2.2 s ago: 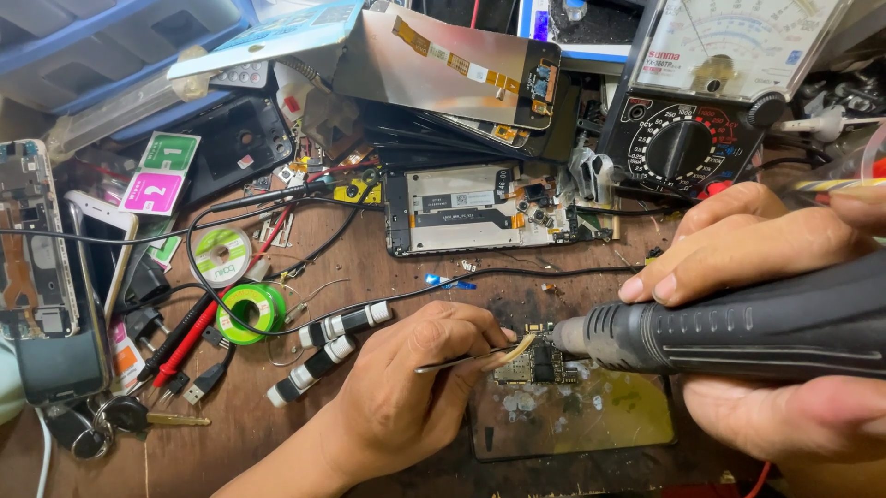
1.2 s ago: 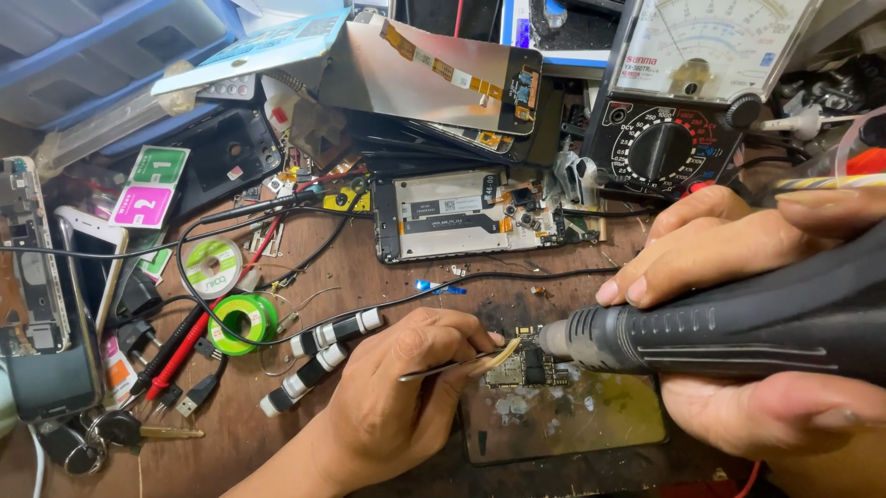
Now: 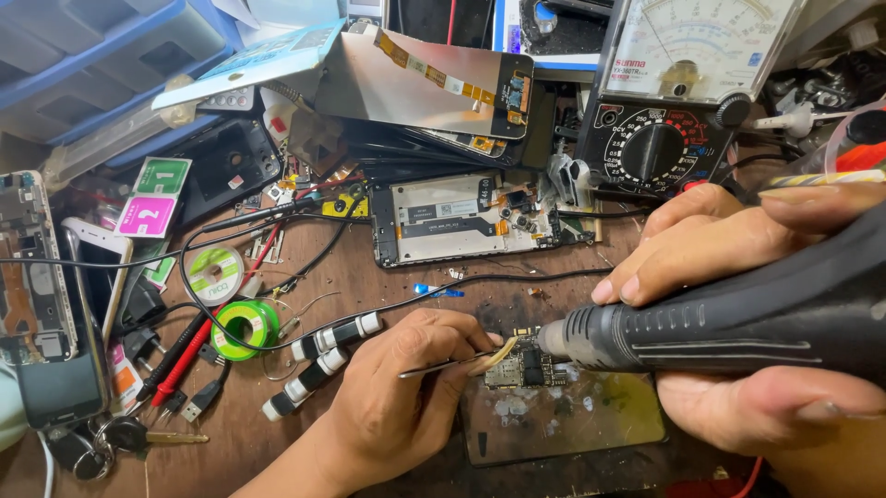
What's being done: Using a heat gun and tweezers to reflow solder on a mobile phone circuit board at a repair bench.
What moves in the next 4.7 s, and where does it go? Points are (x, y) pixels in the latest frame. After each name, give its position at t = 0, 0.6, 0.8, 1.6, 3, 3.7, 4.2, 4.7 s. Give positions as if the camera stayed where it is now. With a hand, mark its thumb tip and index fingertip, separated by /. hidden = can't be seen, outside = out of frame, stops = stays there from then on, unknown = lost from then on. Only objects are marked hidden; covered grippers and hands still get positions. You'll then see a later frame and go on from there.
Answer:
black hot air gun: (727, 322) (725, 324) (722, 324) (721, 324) (721, 325) (721, 327) (716, 326) (708, 327)
right hand: (848, 418)/(764, 201) (849, 425)/(779, 207) (852, 418)/(777, 213) (848, 418)/(773, 211) (853, 428)/(776, 213) (849, 438)/(773, 216) (837, 439)/(772, 211) (829, 431)/(736, 206)

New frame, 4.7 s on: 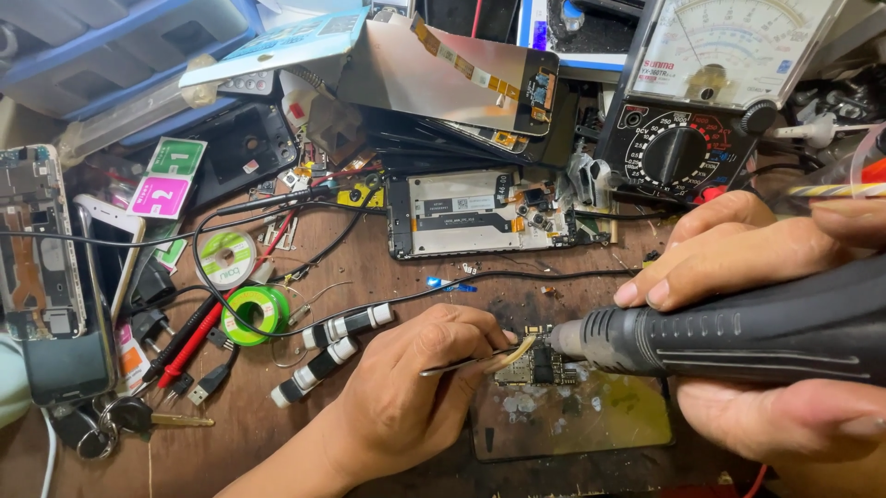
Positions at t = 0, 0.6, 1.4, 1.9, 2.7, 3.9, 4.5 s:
black hot air gun: (739, 331) (724, 336) (727, 335) (727, 333) (730, 334) (793, 340) (795, 342)
metal tweezers: (467, 362) (467, 363) (467, 363) (467, 363) (461, 360) (446, 348) (452, 352)
left hand: (480, 356)/(487, 352) (470, 355)/(481, 353) (472, 352)/(483, 351) (472, 355)/(483, 349) (478, 357)/(482, 349) (485, 348)/(469, 343) (492, 351)/(474, 340)
right hand: (870, 437)/(769, 212) (854, 430)/(694, 295) (857, 426)/(712, 277) (853, 422)/(715, 280) (860, 425)/(708, 286) outside/(809, 218) outside/(817, 216)

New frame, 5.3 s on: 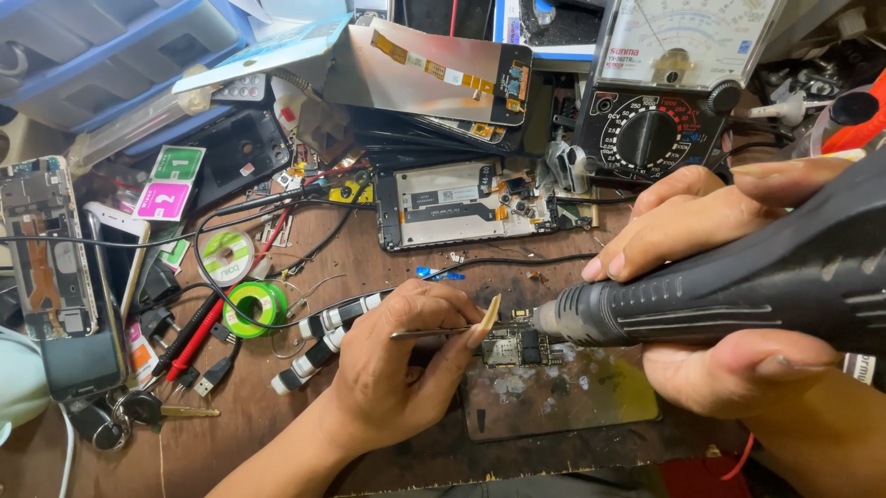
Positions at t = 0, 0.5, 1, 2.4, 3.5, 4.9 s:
right hand: (800, 372)/(735, 179) (794, 370)/(702, 195) (801, 371)/(743, 183) (803, 374)/(744, 183) (811, 375)/(748, 182) (814, 382)/(756, 183)

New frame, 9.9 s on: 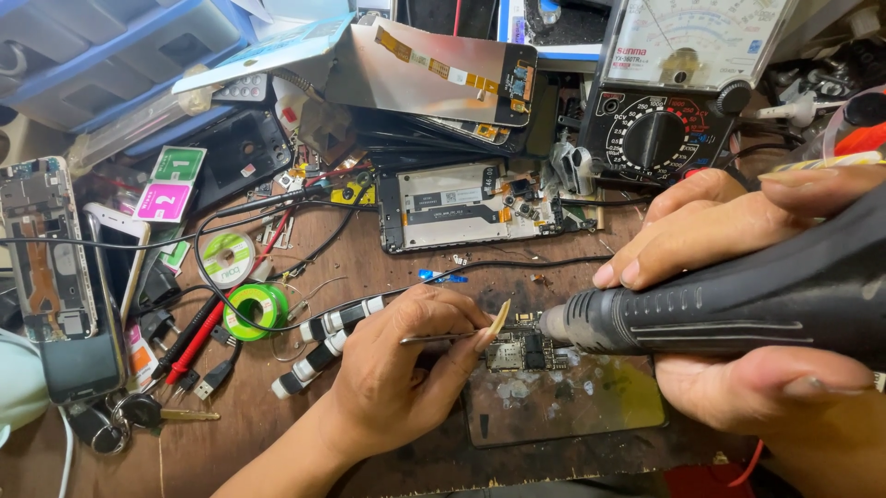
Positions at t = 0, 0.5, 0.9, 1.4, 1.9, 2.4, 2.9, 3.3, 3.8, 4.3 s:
black hot air gun: (728, 297) (728, 297) (728, 298) (728, 298) (728, 299) (717, 301) (718, 300) (719, 304) (729, 312) (782, 305)
metal tweezers: (447, 336) (447, 336) (447, 336) (448, 336) (444, 337) (443, 338) (438, 335) (402, 334) (401, 334) (396, 313)
left hand: (487, 334)/(468, 326) (485, 335)/(466, 324) (483, 333)/(468, 326) (486, 334)/(468, 326) (482, 335)/(462, 327) (479, 338)/(463, 327) (476, 334)/(457, 323) (451, 323)/(422, 321) (445, 323)/(422, 321) (423, 310)/(412, 305)
right hand: (839, 398)/(780, 189) (839, 394)/(781, 193) (835, 397)/(779, 191) (835, 401)/(784, 193) (716, 328)/(674, 260) (826, 405)/(765, 191) (824, 399)/(657, 276) (847, 385)/(687, 266) (742, 391)/(679, 273) (801, 244)/(810, 226)

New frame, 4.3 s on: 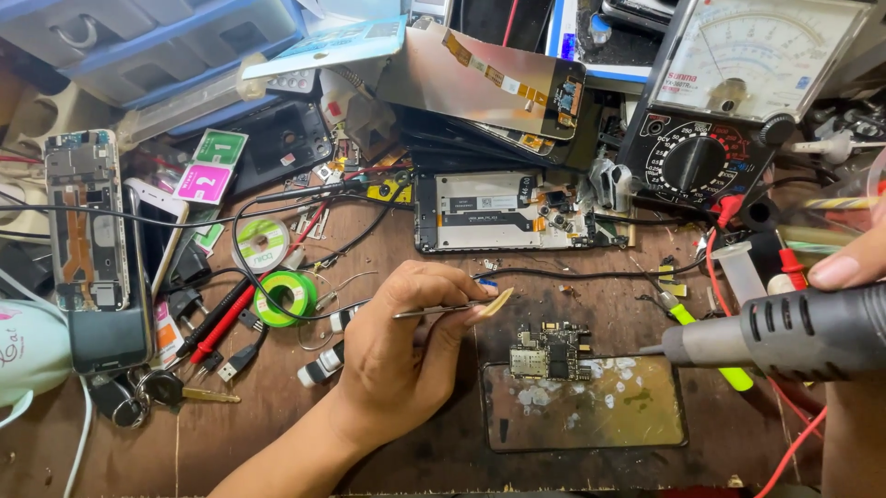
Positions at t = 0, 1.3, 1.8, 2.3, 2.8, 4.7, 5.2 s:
metal tweezers: (440, 310) (453, 311) (459, 308) stops
left hand: (466, 309)/(457, 304) (478, 308)/(468, 301) (488, 307)/(474, 301) (490, 307)/(476, 300) (494, 308)/(480, 298) stops
right hand: (819, 277)/(829, 260) (814, 249)/(815, 278) (804, 278)/(821, 270) (854, 264)/(816, 269) (826, 255)/(822, 276) unknown

